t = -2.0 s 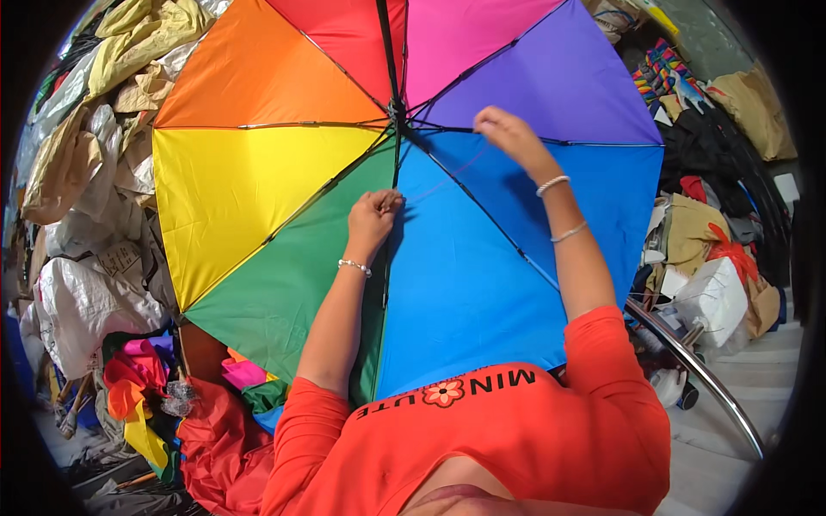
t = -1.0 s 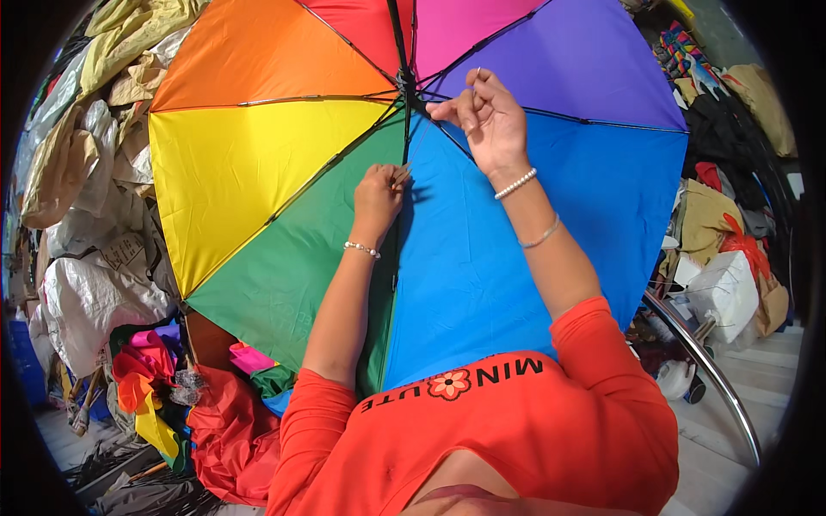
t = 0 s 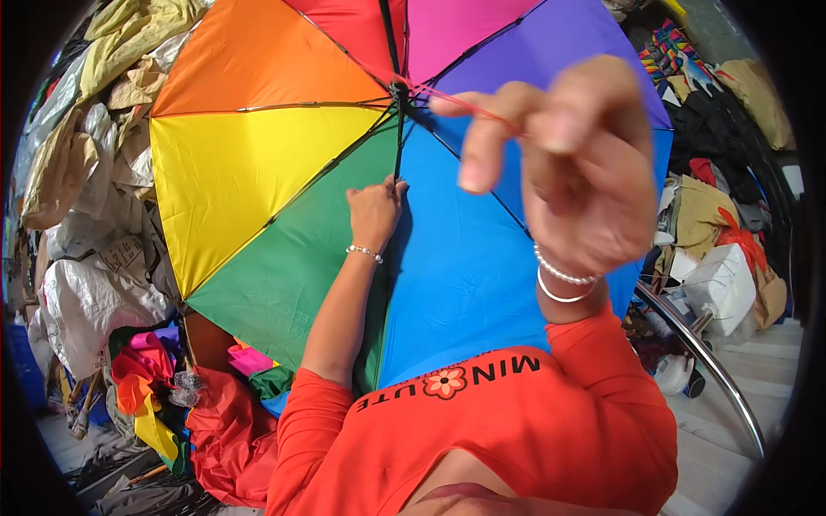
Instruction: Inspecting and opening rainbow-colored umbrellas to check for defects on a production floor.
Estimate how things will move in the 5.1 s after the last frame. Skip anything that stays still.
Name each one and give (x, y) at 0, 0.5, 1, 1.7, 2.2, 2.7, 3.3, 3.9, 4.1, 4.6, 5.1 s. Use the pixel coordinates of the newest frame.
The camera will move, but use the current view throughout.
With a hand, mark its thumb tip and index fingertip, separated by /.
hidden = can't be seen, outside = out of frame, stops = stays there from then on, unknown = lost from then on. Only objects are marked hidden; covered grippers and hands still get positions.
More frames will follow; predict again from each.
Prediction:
rainbow umbrella: (400, 101) (404, 122) (402, 111) (399, 97) (396, 3) (406, 103) (403, 116) (403, 118) (401, 118) (379, 17) (380, 88)
small thread snips: (365, 187) (340, 190) (393, 263) (313, 221) (245, 161) (398, 229) (393, 201) (392, 202) (386, 205) (232, 166) (390, 247)
needle with red thread: (480, 112) (602, 177) (598, 207) (409, 33) outside (399, 3) (397, 65) (396, 70) (395, 68) hidden hidden
left hand: (402, 187)/(390, 186) (348, 211)/(335, 213) (393, 277)/(374, 265) (308, 230)/(305, 228) (240, 171)/(234, 171) (397, 230)/(378, 225) (399, 209)/(396, 197) (400, 209)/(395, 198) (387, 214)/(384, 201) (232, 171)/(228, 167) (380, 250)/(367, 249)
right hand: (542, 150)/(519, 141) (706, 155)/(683, 131) (695, 180)/(662, 154) outside unknown

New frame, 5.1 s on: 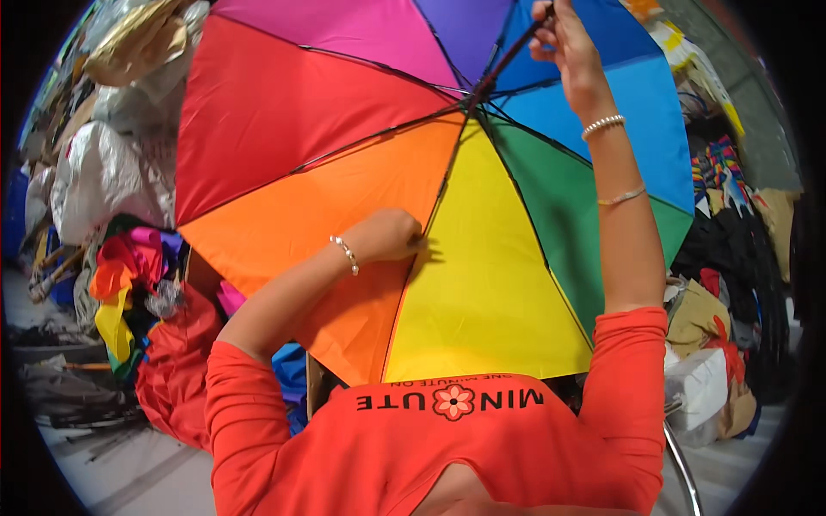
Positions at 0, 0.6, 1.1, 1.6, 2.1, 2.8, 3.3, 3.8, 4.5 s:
rainbow umbrella: (471, 103) (479, 129) stops
small thread snips: (423, 241) (281, 190) (355, 191) (434, 196) stops
needle with red thread: hidden hidden hidden (532, 105) (522, 116) (623, 140) (534, 184) (537, 210) (538, 211)
left hand: (414, 240)/(402, 235) (281, 195)/(270, 193) (323, 169)/(316, 170) (447, 213)/(442, 204) stops
right hand: (558, 3)/(541, 11) (511, 50)/(505, 45) (523, 80)/(530, 57) (543, 125)/(550, 92) (534, 135)/(538, 103) (659, 128)/(661, 112) (503, 181)/(502, 187) (482, 179)/(478, 182) (479, 185)/(479, 188)

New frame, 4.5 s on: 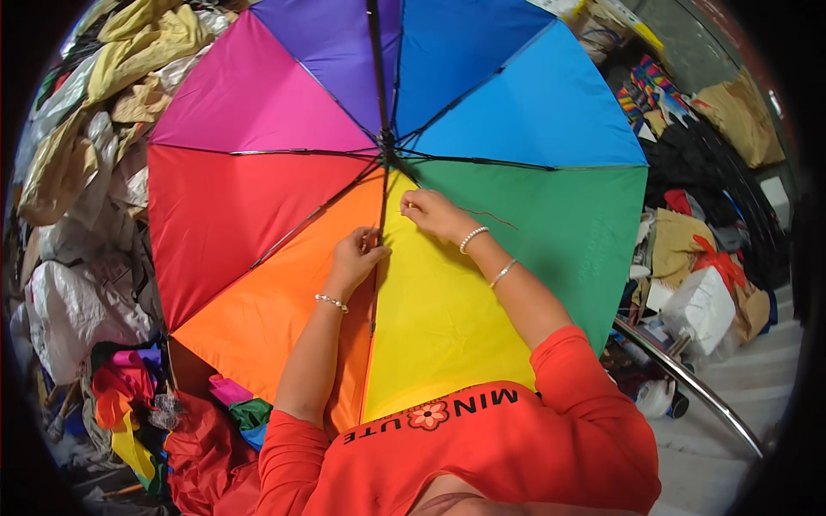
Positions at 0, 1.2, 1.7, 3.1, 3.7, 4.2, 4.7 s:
rainbow umbrella: (388, 152) outside outside hidden hidden hidden hidden
small thread snips: (370, 240) (270, 111) (179, 109) hidden hidden (86, 128) (67, 182)
needle with red thread: (475, 214) hidden outside outside hidden hidden hidden
left hand: (384, 251)/(377, 236) (275, 129)/(279, 121) (162, 131)/(155, 130) outside unknown
right hand: (408, 211)/(409, 212) outside unknown

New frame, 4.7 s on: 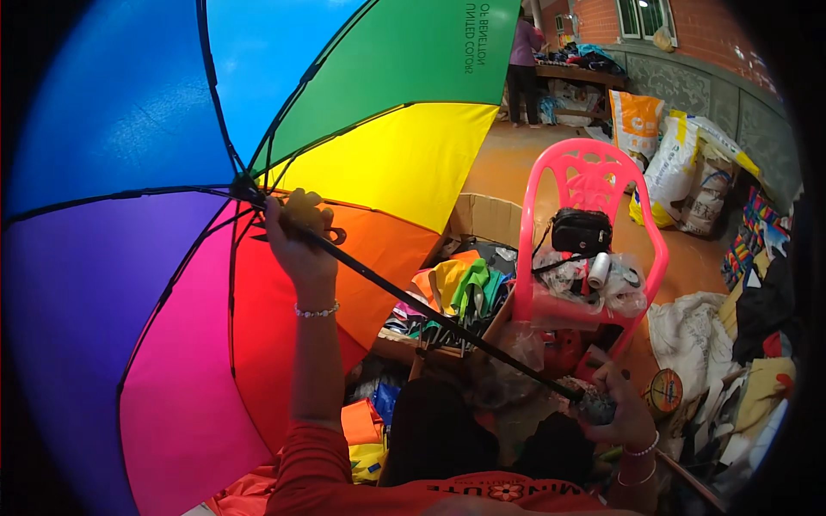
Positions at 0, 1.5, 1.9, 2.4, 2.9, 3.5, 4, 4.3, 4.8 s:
rainbow umbrella: (245, 191) (389, 271) (433, 309) (420, 303) (378, 301) (187, 369) (198, 396) (194, 402) (196, 403)
left hand: (268, 202)/(301, 194) (401, 302)/(452, 307) (456, 343)/(505, 348) (468, 358)/(490, 356) (491, 359)/(480, 343) (242, 379)/(235, 370) (237, 414)/(229, 420) (245, 421)/(229, 426) (350, 469)/(349, 462)
right hand: (583, 427)/(597, 390) (512, 414)/(513, 376) (495, 396)/(497, 365) (487, 397)/(486, 360) (480, 365)/(489, 345) (555, 352)/(559, 335) (592, 371)/(595, 359) (593, 387)/(593, 376) (601, 395)/(602, 389)

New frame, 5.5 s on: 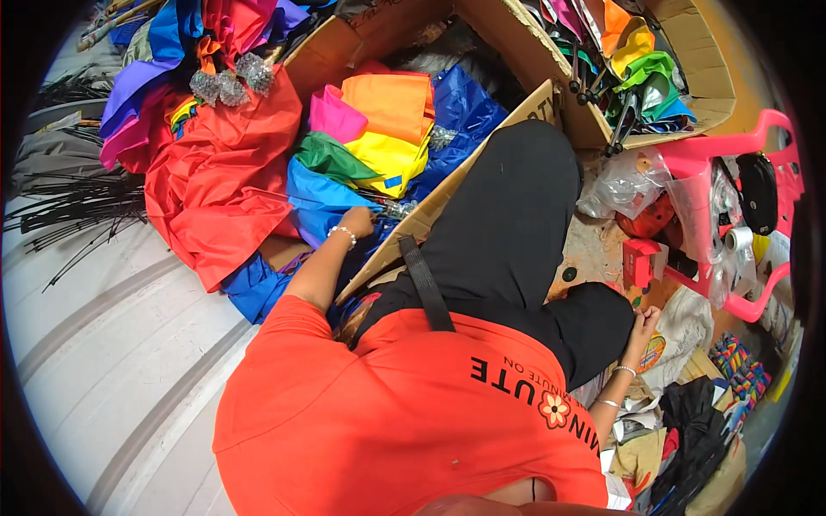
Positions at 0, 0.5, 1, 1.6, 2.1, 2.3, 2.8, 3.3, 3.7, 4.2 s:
rainbow umbrella: (385, 129) (385, 115) (377, 125) (367, 122) (402, 21) (616, 23) (778, 279) hidden (723, 291) (721, 309)
small thread snips: hidden hidden hidden hidden hidden hidden hidden (681, 353) (607, 367) hidden
left hand: (378, 227)/(376, 221) (431, 140)/(442, 131) (428, 149)/(419, 147) (370, 89)/(364, 75) unknown
right hand: (638, 314)/(642, 314) (633, 309)/(637, 308) (626, 308)/(632, 306) (624, 304)/(628, 304) (632, 298)/(637, 298) (656, 296)/(662, 299) (705, 304)/(705, 312) (709, 302)/(698, 252) (686, 299)/(688, 266) (663, 308)/(686, 294)

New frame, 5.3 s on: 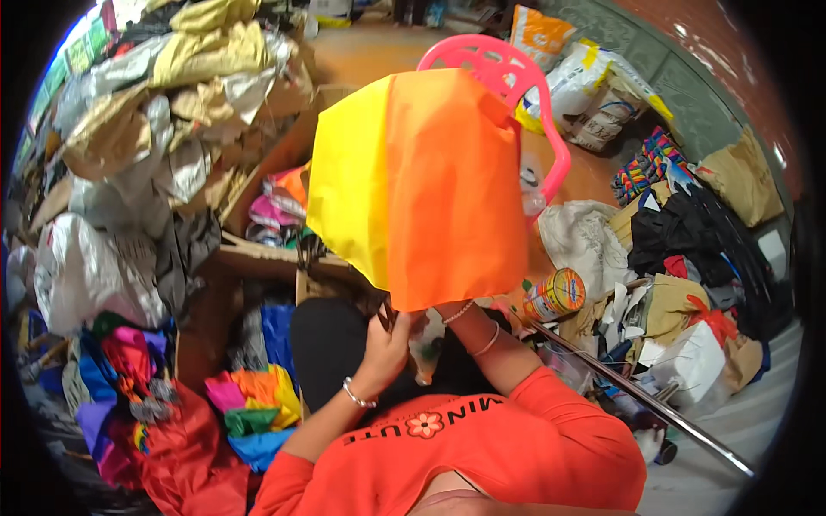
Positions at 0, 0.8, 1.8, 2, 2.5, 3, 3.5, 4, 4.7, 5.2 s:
rainbow umbrella: (416, 200) outside hidden hidden outside outside (417, 183) (422, 180) stops
small thread snips: (387, 316) (430, 295) (222, 344) (178, 351) (428, 296) (420, 367) (417, 393) (397, 402) stops
needle with red thread: hidden hidden hidden hidden hidden hidden hidden (497, 228) (576, 242) (578, 259)
left hand: (413, 316)/(420, 307) (476, 318)/(469, 279) (298, 377)/(271, 320) (263, 391)/(235, 324) (504, 344)/(505, 277) (401, 254)/(418, 225) (401, 397)/(408, 381) (391, 405)/(406, 380) stops
right hand: (458, 242)/(437, 225) (483, 77)/(494, 79) (600, 159)/(602, 159) (595, 185)/(599, 186) (497, 61)/(528, 46) (648, 18)/(638, 11) (506, 96)/(490, 96) (570, 255)/(577, 212) (616, 334)/(640, 338) (618, 349)/(625, 374)

